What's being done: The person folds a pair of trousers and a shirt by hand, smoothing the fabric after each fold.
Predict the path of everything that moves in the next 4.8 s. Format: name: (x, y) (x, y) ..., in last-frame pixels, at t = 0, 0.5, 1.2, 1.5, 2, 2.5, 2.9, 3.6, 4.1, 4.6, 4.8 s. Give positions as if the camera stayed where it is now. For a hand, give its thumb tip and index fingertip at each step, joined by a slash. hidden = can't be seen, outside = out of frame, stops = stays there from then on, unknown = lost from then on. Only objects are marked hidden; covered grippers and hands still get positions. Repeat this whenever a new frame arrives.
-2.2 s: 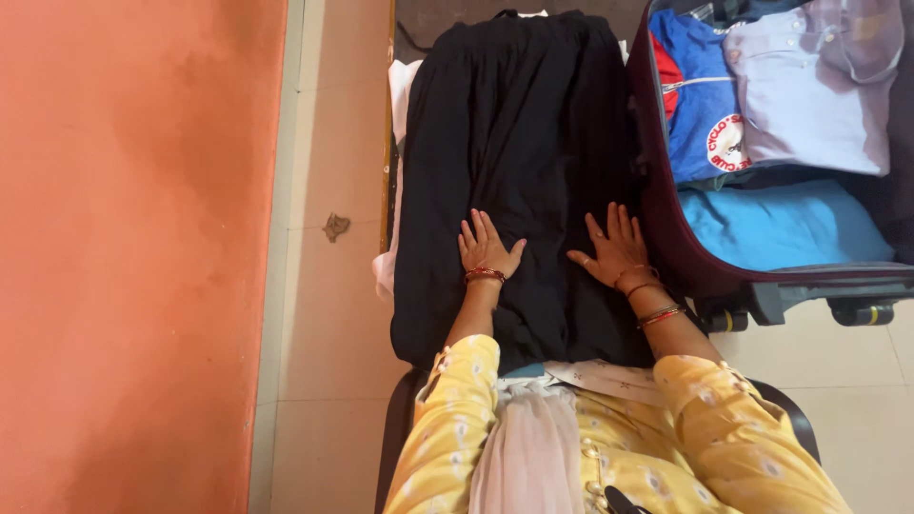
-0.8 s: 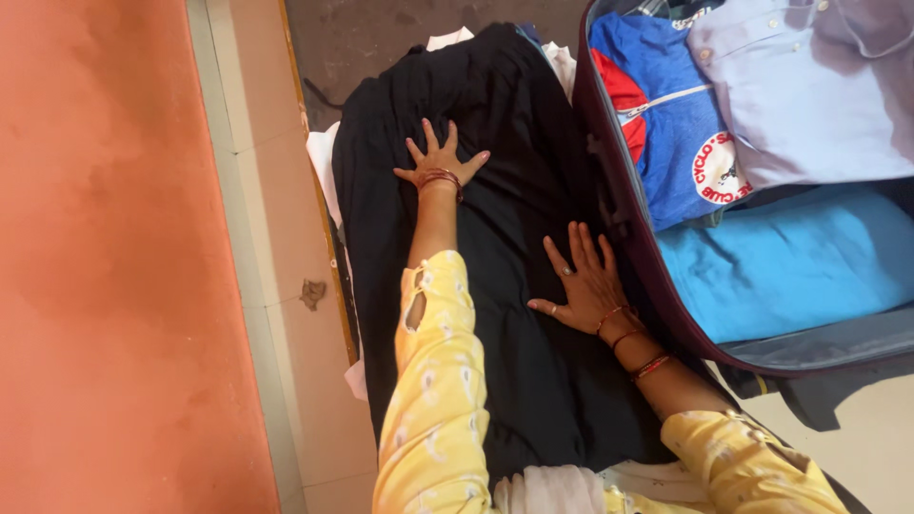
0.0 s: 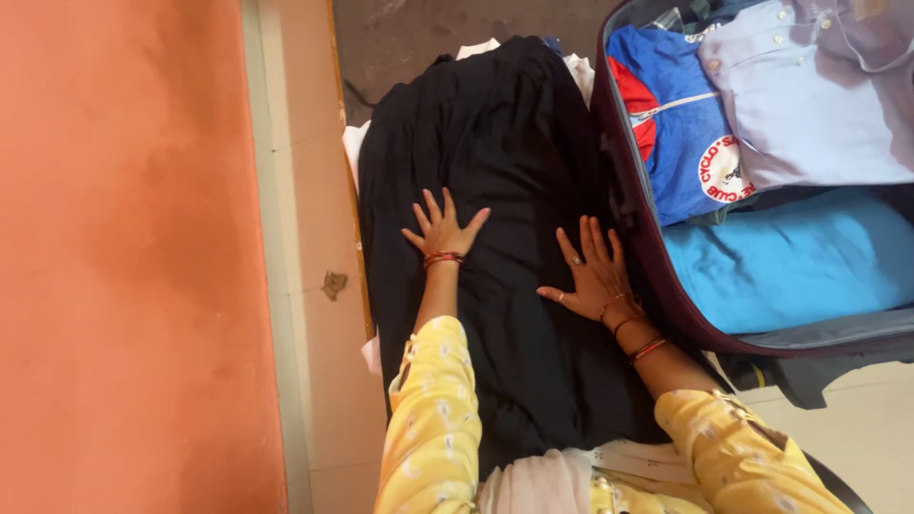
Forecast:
black trousers: (503, 246) (503, 246) (503, 246) (490, 238) (485, 233) (483, 249) (480, 259) (475, 280) (488, 274) stops
left hand: (492, 215)/(441, 191) (542, 345)/(490, 276) (538, 406)/(497, 397) (520, 383)/(486, 385) (522, 360)/(490, 337) (571, 411)/(539, 349) (483, 395)/(485, 374) (579, 429)/(540, 411) (519, 410)/(468, 373) (523, 365)/(470, 319) (511, 356)/(455, 317)
right hand: (540, 291)/(562, 227) (540, 298)/(561, 236) (562, 360)/(573, 308) (592, 362)/(623, 319) (634, 351)/(630, 331) (572, 388)/(570, 352) (621, 345)/(613, 324) (559, 452)/(544, 388) (588, 425)/(579, 366) (580, 361)/(605, 305) (577, 363)/(616, 308)

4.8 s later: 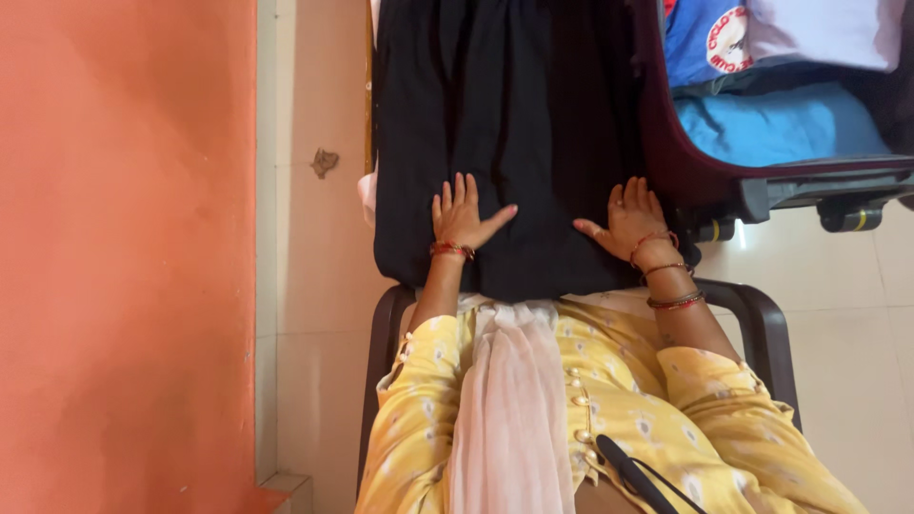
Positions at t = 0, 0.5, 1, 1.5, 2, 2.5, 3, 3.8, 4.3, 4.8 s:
blue, white and red cycling jersey: (706, 31) (706, 31) (706, 31) (706, 31) (706, 31) outside (733, 9) (617, 129) (552, 177) (539, 201)
left hand: (516, 210)/(466, 176) (520, 222)/(460, 174) (559, 220)/(510, 168) (631, 175)/(598, 125) (682, 107)/(674, 78) (659, 70)/(653, 47) (721, 107)/(713, 89) (485, 187)/(491, 159) (441, 203)/(414, 150) (543, 229)/(487, 172)
right hand: (575, 227)/(619, 184) (564, 232)/(590, 184) (561, 231)/(585, 183) (653, 164)/(688, 135) (651, 159)/(673, 166) (651, 163)/(674, 167) (648, 167)/(672, 173) (595, 206)/(608, 183) (540, 256)/(546, 238) (549, 256)/(543, 207)

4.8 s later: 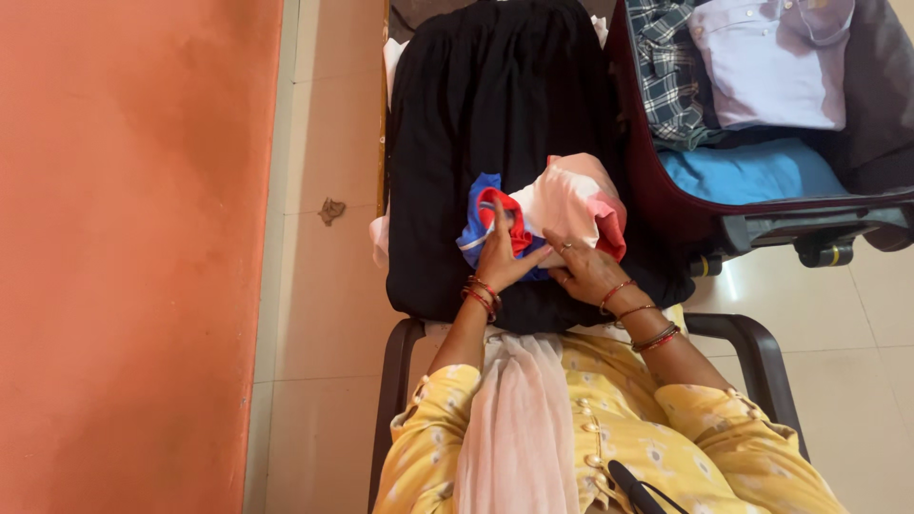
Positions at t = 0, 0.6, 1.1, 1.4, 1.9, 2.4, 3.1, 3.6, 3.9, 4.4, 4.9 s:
blue, white and red cycling jersey: (546, 214) (545, 220) (555, 218) (569, 191) (566, 224) (559, 243) (561, 215) (556, 236) (555, 239) (560, 249) (561, 248)
left hand: (547, 248)/(494, 196) (523, 259)/(520, 225) (474, 206)/(466, 199) (449, 123)/(442, 118) (458, 152)/(461, 146) (510, 208)/(511, 192) (481, 208)/(469, 187) (523, 195)/(510, 165) (517, 210)/(507, 191) (536, 210)/(527, 199) (539, 233)/(541, 218)
right hand: (554, 273)/(546, 227) (576, 249)/(557, 231) (639, 200)/(627, 208) (688, 188)/(673, 187) (566, 301)/(567, 286) (551, 248)/(553, 225) (617, 185)/(619, 172) (572, 226)/(581, 221) (582, 228)/(583, 218) (567, 203)/(581, 173) (550, 224)/(547, 215)

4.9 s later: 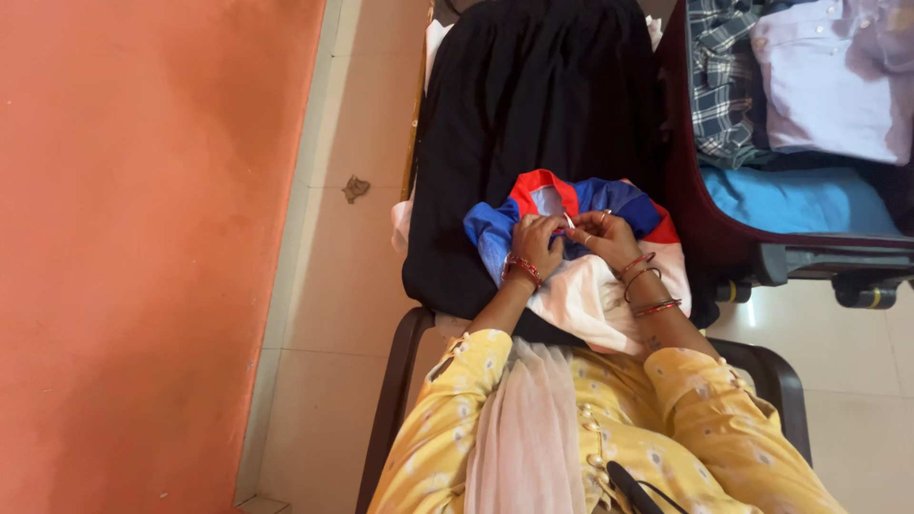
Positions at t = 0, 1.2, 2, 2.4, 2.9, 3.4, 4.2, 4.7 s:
right hand: (573, 234)/(571, 225) (577, 232)/(575, 227) (573, 234)/(572, 225) (574, 234)/(573, 228) (577, 230)/(575, 221) (662, 194)/(597, 192) (614, 214)/(640, 181) (550, 257)/(551, 215)

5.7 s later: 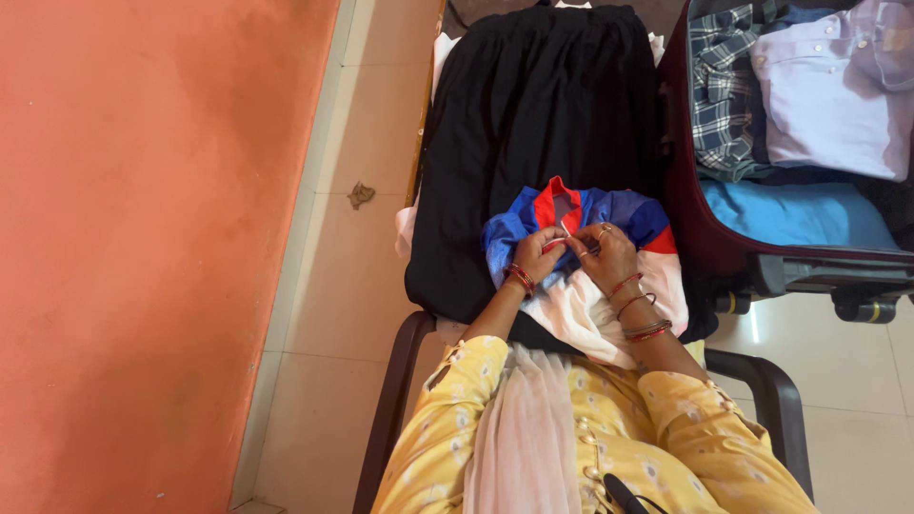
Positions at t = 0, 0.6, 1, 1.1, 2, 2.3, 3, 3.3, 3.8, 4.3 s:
left hand: (565, 244)/(564, 235) (565, 240)/(564, 237) (566, 239)/(566, 236) (568, 238)/(568, 238) (554, 223)/(552, 231) (529, 197)/(528, 203) (543, 239)/(552, 222) (544, 244)/(552, 229) (532, 229)/(487, 206) (528, 264)/(506, 242)
right hand: (570, 240)/(578, 237) (569, 242)/(582, 243) (570, 243)/(581, 245) (572, 244)/(580, 246) (574, 251)/(576, 254) (575, 252)/(576, 259) (570, 241)/(577, 246) (568, 244)/(579, 219) (576, 247)/(600, 203) (587, 229)/(614, 188)

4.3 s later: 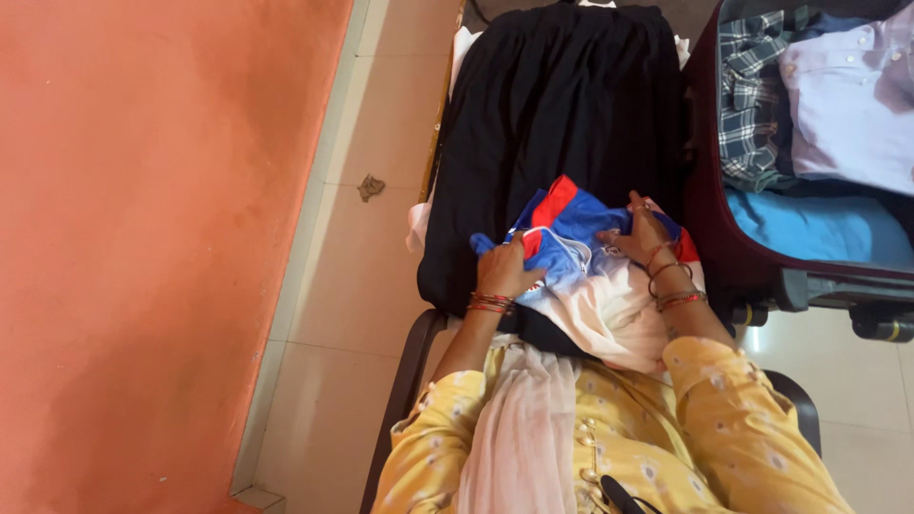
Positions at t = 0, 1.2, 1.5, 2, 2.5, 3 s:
blue, white and red cycling jersey: (593, 271) (599, 170) (598, 167) (593, 176) (589, 175) (588, 185)
left hand: (544, 268)/(522, 244) (583, 260)/(560, 247) (568, 227)/(570, 222) (548, 238)/(562, 246) (527, 236)/(535, 206) (523, 255)/(493, 237)
right hand: (604, 236)/(634, 195) (620, 252)/(644, 228) (641, 254)/(659, 240) (646, 237)/(638, 223) (628, 276)/(634, 265) (650, 271)/(656, 249)

